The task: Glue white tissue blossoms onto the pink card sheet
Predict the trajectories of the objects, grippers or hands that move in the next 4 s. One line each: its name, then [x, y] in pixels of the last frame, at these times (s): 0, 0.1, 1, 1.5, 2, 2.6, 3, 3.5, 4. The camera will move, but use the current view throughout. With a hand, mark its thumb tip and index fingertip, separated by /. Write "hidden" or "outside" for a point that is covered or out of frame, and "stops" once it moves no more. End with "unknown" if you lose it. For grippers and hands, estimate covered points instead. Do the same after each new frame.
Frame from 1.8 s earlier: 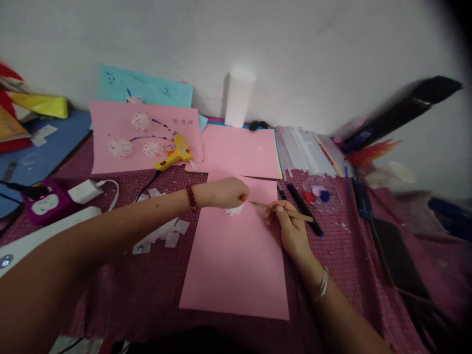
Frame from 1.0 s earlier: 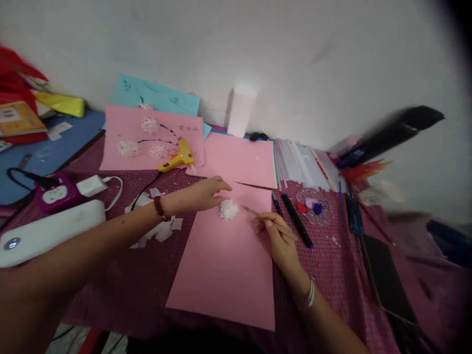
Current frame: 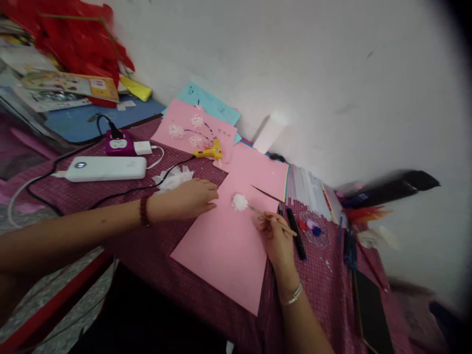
wooden pencil: [273, 220] [276, 221] [277, 228] [289, 233] [262, 228] [268, 223] [279, 226] hidden hidden
left hand: [215, 204]/[214, 202] [203, 193]/[202, 193] [155, 166]/[161, 164] [215, 220]/[221, 202] [202, 250]/[202, 248] [206, 249]/[205, 245] [208, 171]/[207, 171] [209, 155]/[201, 152] [202, 177]/[194, 175]
right hand: [272, 218]/[266, 215] [276, 218]/[271, 215] [277, 222]/[275, 219] [289, 226]/[283, 224] [261, 223]/[255, 219] [271, 222]/[264, 217] [284, 222]/[277, 216] [316, 263]/[306, 252] [279, 263]/[279, 242]

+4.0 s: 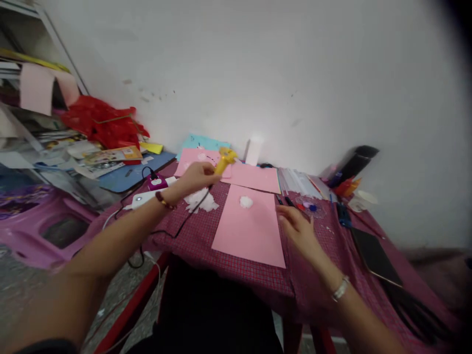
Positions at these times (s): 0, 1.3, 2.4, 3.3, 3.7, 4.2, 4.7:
yellow glue gun: [224, 160] [283, 204] hidden [280, 205] [277, 207] [283, 204] [282, 205]
left hand: [221, 175]/[216, 177] [214, 178]/[217, 189] [231, 203]/[231, 205] [230, 204]/[231, 204] [230, 205]/[231, 204] [237, 189]/[241, 184] [239, 192]/[243, 190]

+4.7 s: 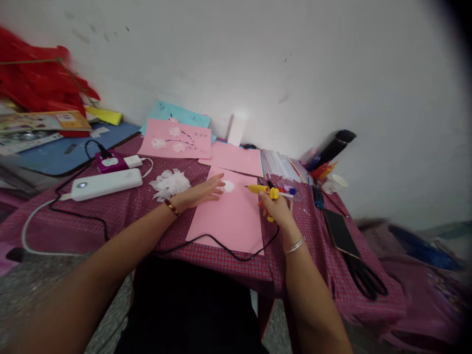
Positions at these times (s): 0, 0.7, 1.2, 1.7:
left hand: [219, 178]/[223, 176] [220, 182]/[229, 196] [222, 187]/[229, 198] [223, 189]/[227, 198]

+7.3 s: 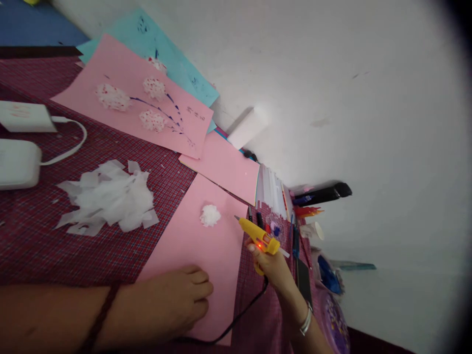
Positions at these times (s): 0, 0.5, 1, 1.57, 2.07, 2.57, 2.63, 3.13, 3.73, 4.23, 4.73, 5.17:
wooden pencil: [275, 279] [275, 279] [275, 279] [275, 279] [275, 279] [275, 279] [275, 279] [275, 279] hidden hidden [270, 277] [278, 258]
yellow glue gun: [259, 239] [256, 234] [256, 232] [271, 235] [248, 211] [179, 143] [184, 144] [195, 160] stops
black dotted pencil: hidden hidden hidden hidden [259, 233] [259, 233] [259, 233] [259, 233] [259, 233] [259, 233] [267, 229] [256, 247]
black marker pen: [260, 220] [260, 220] [260, 220] [260, 220] [260, 220] [260, 220] [260, 220] [260, 220] [260, 220] [260, 220] [270, 228] [274, 241]
left hand: [200, 322]/[199, 315] [201, 321]/[200, 315] [201, 321]/[199, 314] [202, 324]/[210, 312] [236, 248]/[227, 245] [159, 141]/[146, 135] [166, 140]/[155, 135] [183, 156]/[179, 149] [148, 216]/[153, 216] [183, 204]/[179, 203] [231, 206]/[227, 207] [221, 201]/[217, 202]
right hand: [248, 243]/[250, 243] [245, 237]/[251, 238] [249, 235]/[249, 239] [269, 242]/[260, 233] [255, 222]/[236, 199] [245, 256]/[228, 248] [253, 255]/[238, 247] [257, 251]/[248, 246] [260, 247]/[256, 241] [257, 243]/[256, 240] [272, 240]/[269, 238] [275, 275]/[264, 265]

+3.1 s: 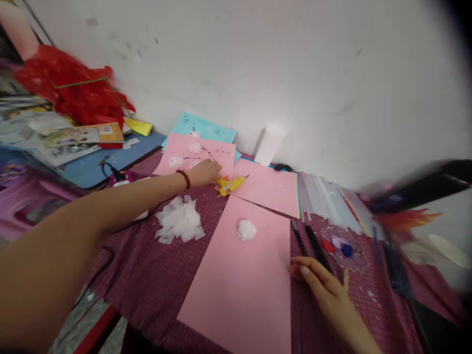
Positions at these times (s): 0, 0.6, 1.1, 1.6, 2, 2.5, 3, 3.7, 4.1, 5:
wooden pencil: [346, 280] hidden hidden [349, 316] [357, 289] hidden hidden [331, 247] [305, 226] [345, 240]
black dotted pencil: [299, 238] [299, 238] [299, 238] [323, 246] [313, 265] stops
black marker pen: [319, 250] [319, 250] [319, 250] [331, 247] [404, 274] stops
small white tissue piece: hidden hidden hidden hidden hidden hidden [201, 234] [262, 211] [268, 209] [302, 227]
left hand: [219, 184]/[216, 180] [199, 230]/[202, 230] [216, 217]/[214, 217] [257, 216]/[254, 217] [246, 212]/[244, 214] [201, 233]/[206, 231] [202, 230]/[200, 232] [264, 207]/[263, 207] [266, 207]/[266, 209] [303, 221]/[302, 224]
right hand: [303, 267]/[294, 262] [314, 267]/[310, 260] [311, 262]/[312, 260] [337, 260]/[334, 259] [356, 314]/[335, 296] unknown

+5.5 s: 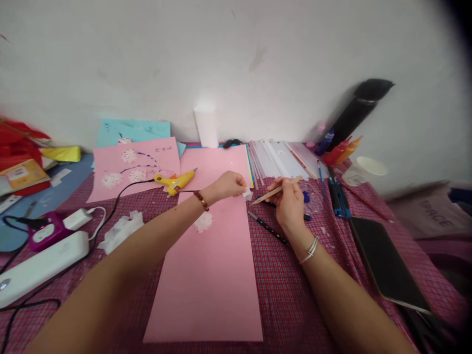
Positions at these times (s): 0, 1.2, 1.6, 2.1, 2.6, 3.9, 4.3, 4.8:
wooden pencil: [276, 191] [250, 206] [249, 210] [248, 210] [248, 210] [246, 198] [263, 189] [283, 182]
small white tissue piece: [248, 194] [225, 203] [226, 206] [228, 208] [227, 207] [226, 207] [226, 206] [253, 196]
left hand: [242, 190]/[244, 192] [219, 202]/[220, 206] [222, 204]/[224, 208] [224, 206]/[226, 211] [223, 199]/[224, 203] [221, 205]/[223, 208] [222, 202]/[222, 204] [248, 198]/[249, 199]
right hand: [285, 179]/[277, 182] [250, 193]/[247, 200] [248, 197]/[245, 204] [248, 197]/[245, 203] [248, 197]/[245, 203] [248, 193]/[241, 198] [268, 183]/[260, 187] [294, 175]/[285, 179]

